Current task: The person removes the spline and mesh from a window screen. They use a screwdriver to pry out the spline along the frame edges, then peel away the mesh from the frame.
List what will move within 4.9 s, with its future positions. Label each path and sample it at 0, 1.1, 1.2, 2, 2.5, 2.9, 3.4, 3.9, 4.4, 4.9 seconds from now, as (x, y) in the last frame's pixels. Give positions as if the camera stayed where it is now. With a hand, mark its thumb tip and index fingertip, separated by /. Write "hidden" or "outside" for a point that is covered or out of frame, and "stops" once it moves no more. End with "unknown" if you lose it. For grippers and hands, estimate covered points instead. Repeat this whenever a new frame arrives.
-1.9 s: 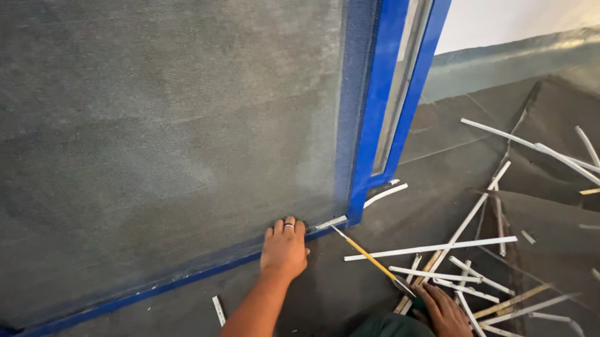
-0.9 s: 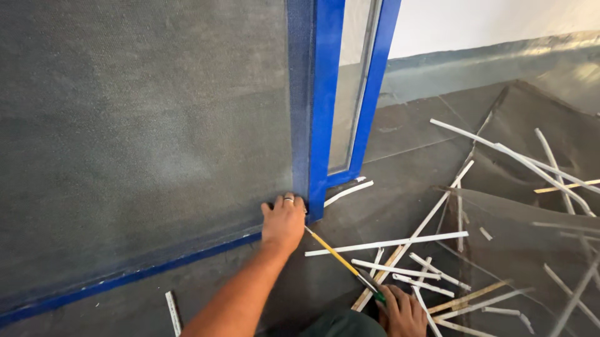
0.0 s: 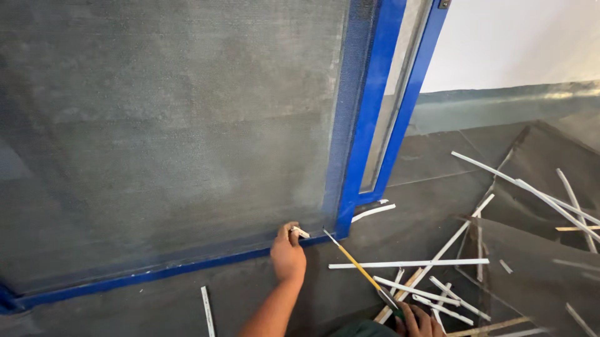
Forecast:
left hand: (294, 229)/(294, 222) (297, 227)/(292, 228) (292, 227)/(288, 229) (287, 235)/(285, 233) (315, 222)/(312, 224) (290, 221)/(286, 234) (289, 222)/(286, 234) (269, 248)/(268, 235) (277, 242)/(266, 230) (277, 242)/(266, 228)
right hand: (396, 312)/(400, 301) (397, 313)/(402, 300) (396, 305)/(403, 293) (340, 207)/(348, 204) (342, 210)/(349, 207) (341, 208)/(350, 205) (339, 209)/(352, 206) (294, 236)/(302, 222) (301, 227)/(309, 226) (315, 217)/(318, 222)

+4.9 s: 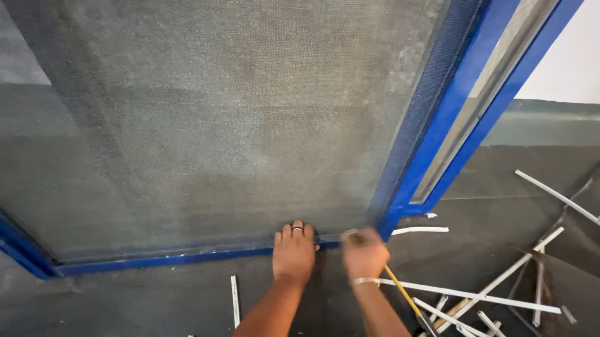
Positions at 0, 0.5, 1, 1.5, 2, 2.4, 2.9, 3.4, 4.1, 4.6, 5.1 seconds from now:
short white spline strip: (351, 233) (349, 235) (347, 237) (345, 238) (346, 239) (348, 240) (349, 240) (522, 255) hidden hidden hidden
blue window screen frame: (225, 131) (225, 131) (225, 131) (225, 131) (225, 131) (225, 131) (225, 131) (225, 131) (225, 131) outside outside
left hand: (316, 247)/(307, 230) (316, 248)/(306, 229) (315, 248)/(307, 230) (315, 246)/(307, 230) (315, 247)/(307, 231) (314, 247)/(307, 234) (314, 248)/(307, 234) (311, 259)/(309, 238) outside outside outside
right hand: (363, 228)/(364, 233) (343, 236)/(352, 235) (354, 242)/(360, 240) (348, 242)/(356, 238) (349, 239)/(351, 241) (341, 241)/(344, 243) (347, 246)/(352, 250) (468, 284)/(425, 261) (355, 22)/outside outside outside

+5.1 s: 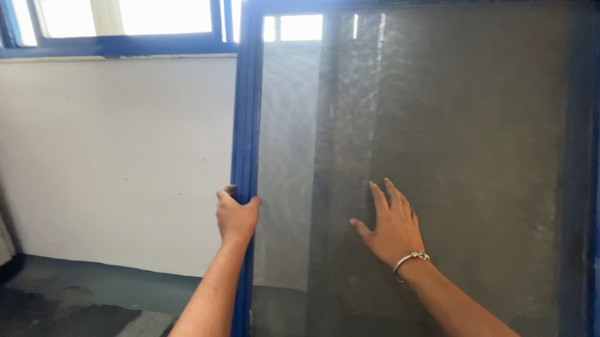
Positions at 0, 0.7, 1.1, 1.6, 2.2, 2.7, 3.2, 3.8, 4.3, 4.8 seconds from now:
grey screen mesh: (422, 178) (421, 180) (406, 189) (419, 171) (435, 127) (443, 124) (472, 129) (496, 146) (454, 180) (422, 176)
blue window screen frame: (422, 173) (409, 168) (401, 176) (416, 145) (438, 102) (453, 101) (503, 100) (577, 115) (475, 167) outside
left hand: (255, 196)/(231, 188) (235, 231)/(245, 216) (230, 236)/(249, 220) (233, 237)/(247, 223) (234, 232)/(250, 218) (234, 230)/(247, 219) (229, 230)/(240, 223) (226, 232)/(235, 231) (223, 234)/(218, 228) (266, 192)/(240, 177)
right hand: (359, 224)/(380, 186) (267, 261)/(269, 183) (232, 242)/(252, 177) (247, 230)/(260, 193) (262, 229)/(268, 200) (271, 239)/(276, 208) (271, 256)/(277, 222) (281, 271)/(288, 233) (285, 272)/(288, 245) (275, 279)/(285, 246)

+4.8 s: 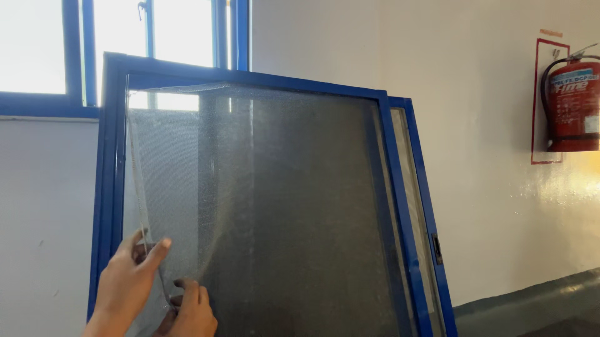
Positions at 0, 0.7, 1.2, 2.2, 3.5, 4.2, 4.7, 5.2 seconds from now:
grey screen mesh: (267, 215) (272, 215) (277, 220) (304, 209) (310, 208) (307, 218) (315, 234) (326, 281)
blue window screen frame: (258, 206) (258, 206) (258, 206) (258, 206) (289, 192) (290, 205) (288, 208) (278, 222)
left hand: (163, 243)/(136, 237) (164, 247)/(148, 239) (208, 262)/(204, 258) (232, 269)/(232, 261) (133, 276)/(100, 234) (130, 273)/(100, 241) (131, 273)/(100, 241) (130, 275)/(98, 245)
right hand: (174, 312)/(181, 283) (253, 308)/(261, 281) (367, 275)/(375, 258) (214, 193)/(234, 162) (272, 208)/(279, 200) (276, 187)/(281, 196) (327, 262)/(326, 271) (370, 297)/(367, 303)

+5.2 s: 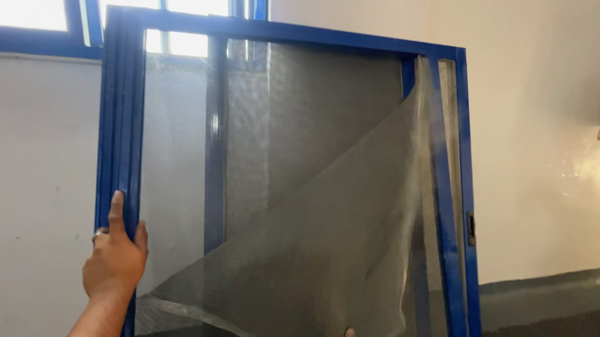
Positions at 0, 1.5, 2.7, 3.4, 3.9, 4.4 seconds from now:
grey screen mesh: (333, 248) (335, 313) outside outside outside outside
blue window screen frame: (286, 187) (278, 260) (278, 260) (278, 260) (278, 260) (291, 230)
left hand: (143, 227)/(114, 197) (278, 312)/(282, 286) outside/(225, 305) outside/(208, 333) (153, 309)/(131, 290) (131, 273)/(103, 272)
right hand: (375, 268)/(372, 273) (343, 303)/(307, 247) outside outside/(252, 303) outside/(253, 330) outside

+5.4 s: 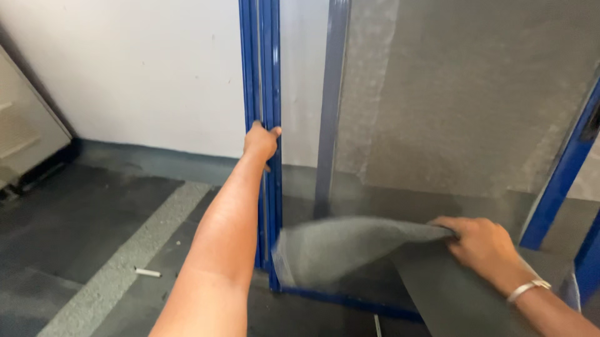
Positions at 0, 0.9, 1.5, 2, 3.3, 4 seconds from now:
grey screen mesh: (436, 267) (469, 263) (499, 276) (452, 242) (455, 242) (505, 276)
blue window screen frame: (431, 154) (436, 163) (444, 182) (452, 193) (427, 197) (454, 205)
left hand: (281, 129)/(261, 125) (293, 123)/(272, 120) (313, 130)/(290, 122) (321, 282)/(304, 259) (329, 283)/(311, 265) (328, 287)/(309, 269)
right hand: (437, 246)/(422, 228) (486, 215)/(481, 194) (537, 222)/(531, 204) (449, 214)/(458, 169) (351, 269)/(356, 269) (450, 277)/(435, 264)

